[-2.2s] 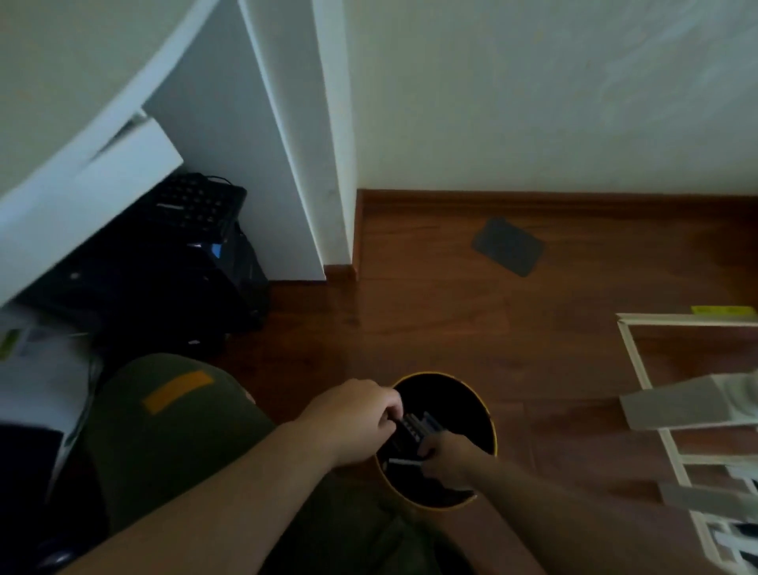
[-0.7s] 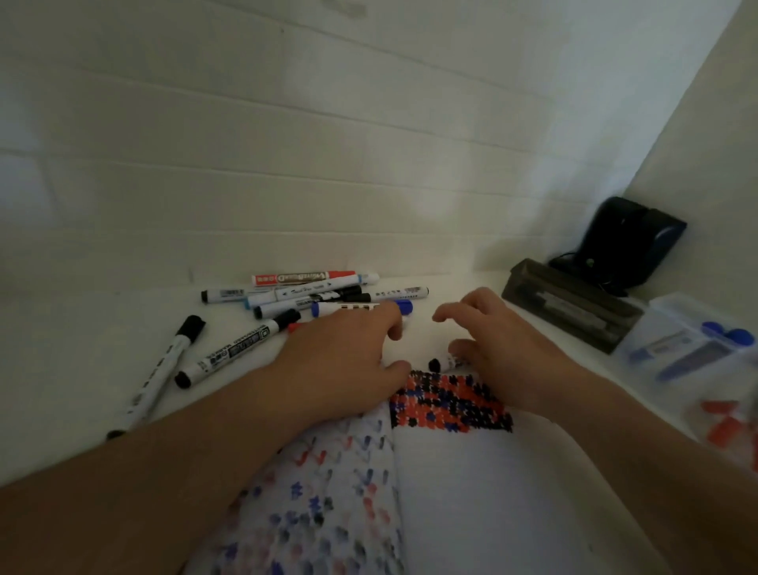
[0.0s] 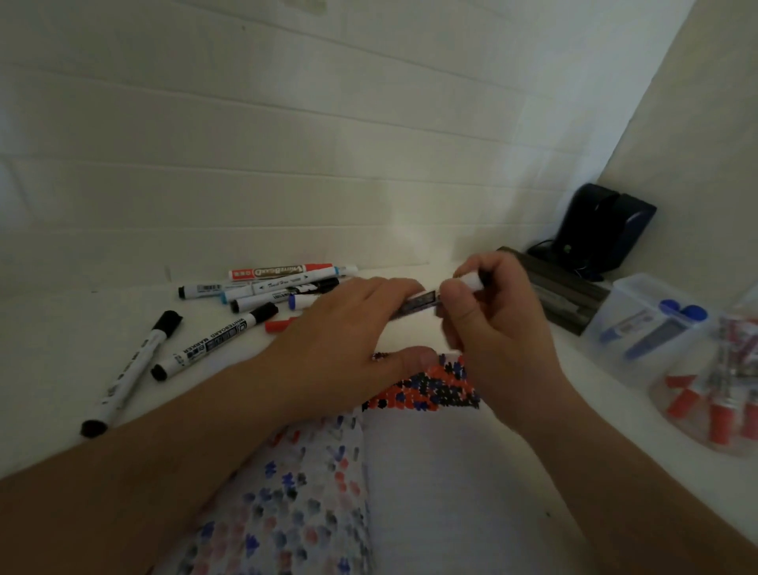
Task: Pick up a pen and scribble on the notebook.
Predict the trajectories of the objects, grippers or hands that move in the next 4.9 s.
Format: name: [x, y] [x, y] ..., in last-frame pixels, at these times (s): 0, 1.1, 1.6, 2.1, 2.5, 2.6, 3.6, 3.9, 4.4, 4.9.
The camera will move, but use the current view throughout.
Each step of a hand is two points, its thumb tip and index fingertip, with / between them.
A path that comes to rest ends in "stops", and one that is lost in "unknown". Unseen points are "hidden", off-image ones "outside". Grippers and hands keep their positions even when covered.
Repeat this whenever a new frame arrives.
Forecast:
white marker with black cap and black end plug: [436, 296] [498, 354] [519, 378] [518, 376] [520, 376] [522, 376] [531, 370] [511, 359] [472, 356] [441, 375]
left hand: [433, 350]/[424, 291] [444, 429]/[431, 356] [458, 455]/[460, 376] [460, 453]/[460, 373] [459, 452]/[458, 374] [459, 453]/[458, 372] [388, 368]/[436, 339] [407, 357]/[430, 322] [424, 364]/[425, 357] [443, 388]/[412, 379]
right hand: [444, 287]/[450, 285] [453, 354]/[453, 361] [463, 390]/[487, 397] [466, 389]/[490, 397] [464, 392]/[490, 398] [463, 389]/[491, 396] [465, 372]/[490, 370] [511, 356]/[484, 356] [499, 350]/[495, 354] [443, 380]/[445, 367]

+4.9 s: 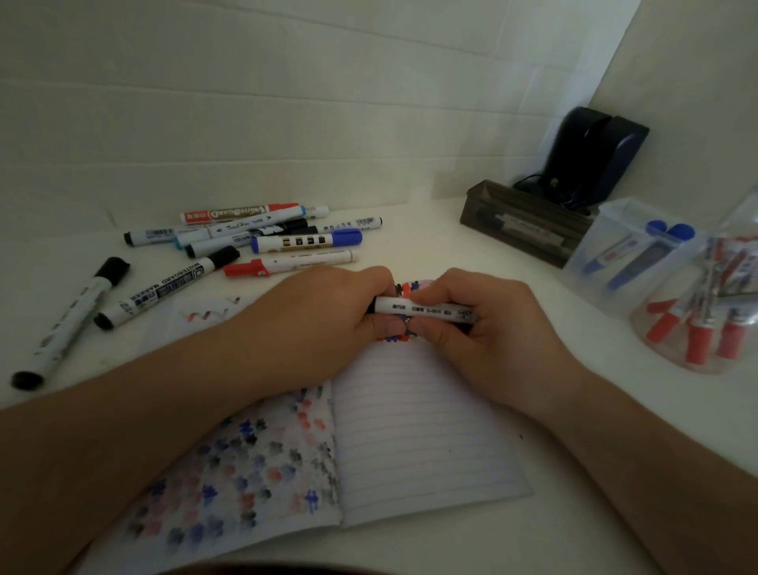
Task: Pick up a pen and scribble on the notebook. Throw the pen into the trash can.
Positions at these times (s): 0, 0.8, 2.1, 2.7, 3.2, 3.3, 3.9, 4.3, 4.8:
white marker with black cap and black end plug: [415, 309] outside hidden hidden hidden hidden hidden hidden hidden
slim white marker with red cap: [290, 263] [290, 263] [290, 263] [315, 260] [327, 282] [337, 268] [381, 279] [410, 288] [422, 306]
left hand: [413, 319]/[383, 315] outside outside [334, 272]/[344, 251] [339, 261]/[330, 267] [346, 247]/[341, 256] [376, 265]/[390, 251] [380, 270]/[401, 263] [405, 275]/[424, 274]
right hand: [415, 313]/[417, 300] outside outside [384, 295]/[378, 281] [370, 291]/[373, 282] [372, 282]/[376, 274] [408, 257]/[417, 257] [392, 255]/[399, 254] [394, 259]/[388, 248]

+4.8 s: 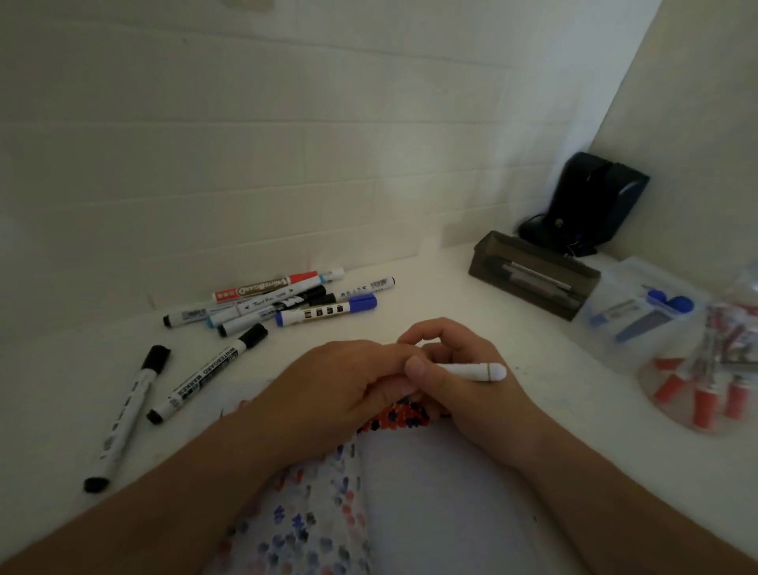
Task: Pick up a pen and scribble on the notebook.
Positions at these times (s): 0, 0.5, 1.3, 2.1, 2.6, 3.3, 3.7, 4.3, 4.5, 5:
slim white marker with red cap: [436, 371] [430, 326] [441, 345] [382, 489] [500, 375] [505, 383] stops
left hand: [421, 370]/[438, 361] [366, 342]/[368, 297] [400, 390]/[407, 390] [380, 395]/[388, 405] [390, 399]/[416, 386] [414, 455]/[435, 405] stops
right hand: [410, 358]/[403, 340] [445, 337]/[413, 298] [418, 345]/[424, 334] [345, 499]/[383, 471] [505, 302]/[460, 355] [446, 397]/[473, 409] stops

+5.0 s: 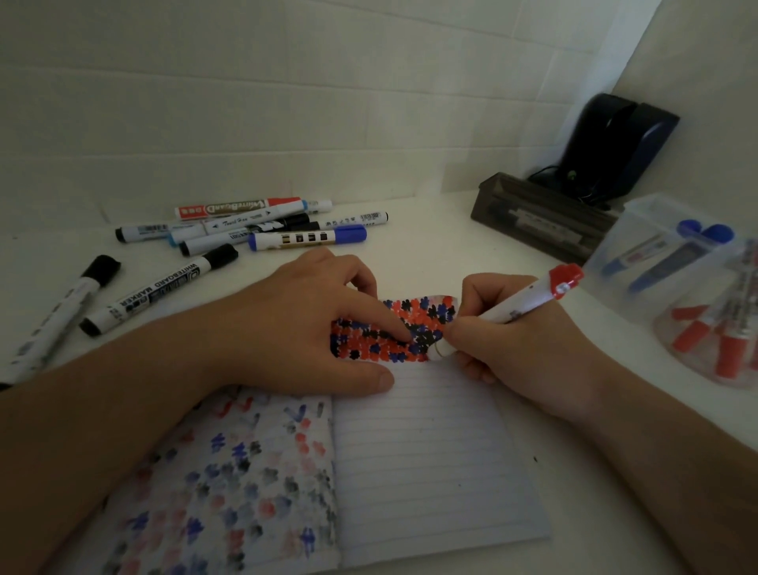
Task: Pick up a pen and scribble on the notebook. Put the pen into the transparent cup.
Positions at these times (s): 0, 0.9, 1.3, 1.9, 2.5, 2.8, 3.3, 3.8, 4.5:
slim white marker with red cap: [505, 312] [523, 302] [511, 284] outside outside outside stops
white and gold marker with blue cap: [308, 238] [308, 238] [308, 238] [308, 238] [308, 238] [308, 238] [311, 247] [336, 223] [438, 271]
white marker with black cap and thin black end: [347, 222] [347, 222] [347, 222] [347, 222] [347, 222] [347, 222] [347, 222] [367, 223] [398, 284]
left hand: [396, 381]/[422, 329] [399, 385]/[428, 333] [396, 386]/[425, 332] [389, 391]/[412, 357] [395, 374]/[413, 352] [378, 314]/[394, 295] [311, 253]/[327, 219] [344, 229]/[350, 213] [407, 291]/[387, 288]
right hand: [446, 325]/[466, 340] [495, 258]/[495, 220] [504, 244]/[481, 230] outside outside [661, 218]/[698, 102] [394, 284]/[378, 246] [428, 269]/[407, 251] [413, 234]/[403, 264]

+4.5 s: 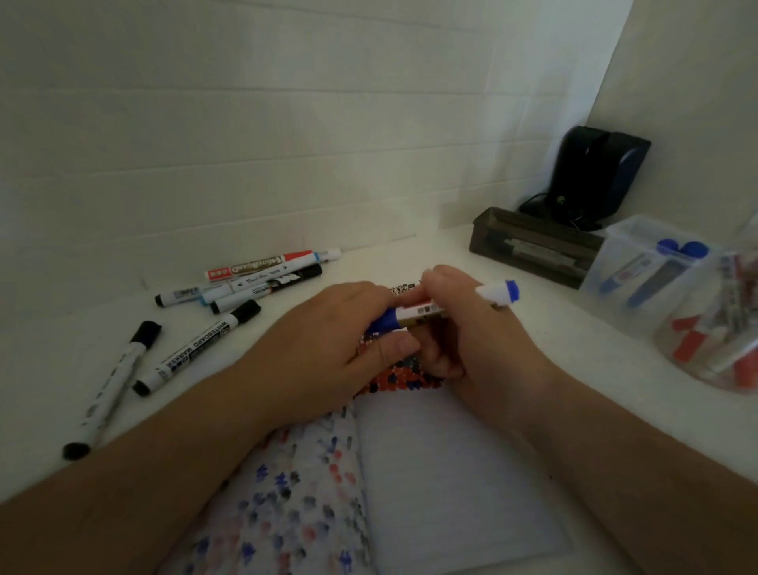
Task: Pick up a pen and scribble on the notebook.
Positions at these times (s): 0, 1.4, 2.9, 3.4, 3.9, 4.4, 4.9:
white and gold marker with blue cap: [441, 308] [513, 326] [510, 341] [507, 340] [520, 321] [469, 333] [443, 338]
left hand: [414, 331]/[397, 328] [440, 416]/[424, 346] [444, 417]/[449, 351] [443, 417]/[448, 353] [427, 390]/[430, 290] [425, 393]/[428, 303] [408, 342]/[418, 329]
right hand: [415, 281]/[408, 307] [469, 334]/[464, 330] [465, 352]/[493, 360] [464, 348]/[491, 359] [475, 322]/[493, 327] [493, 323]/[451, 325] [454, 346]/[448, 326]

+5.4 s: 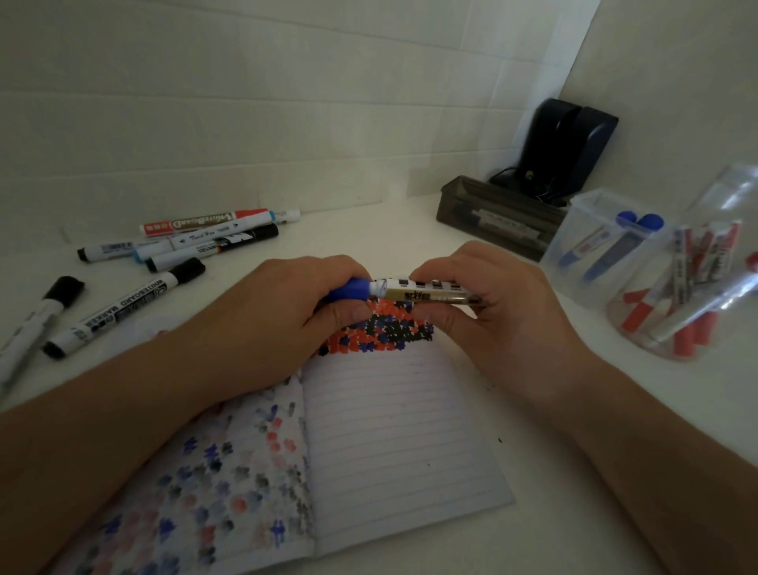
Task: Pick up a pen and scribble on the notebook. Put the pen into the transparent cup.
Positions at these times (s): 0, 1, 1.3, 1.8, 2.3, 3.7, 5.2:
white and gold marker with blue cap: [405, 290] [434, 259] [650, 217] [594, 223] stops
white marker with black cap and thin black end: [367, 287] [367, 287] [343, 288] [339, 292] [380, 239] [477, 305] [476, 303]
left hand: [372, 293]/[371, 293] [360, 301]/[375, 246] [348, 309]/[365, 287] [333, 281]/[335, 281] [359, 258]/[368, 260] [402, 379]/[405, 304] [402, 375]/[401, 278]
right hand: [420, 301]/[415, 276] [453, 279]/[441, 267] [667, 190]/[654, 191] [456, 259]/[453, 211] [400, 245]/[413, 225] [429, 328]/[447, 332] [427, 328]/[452, 331]

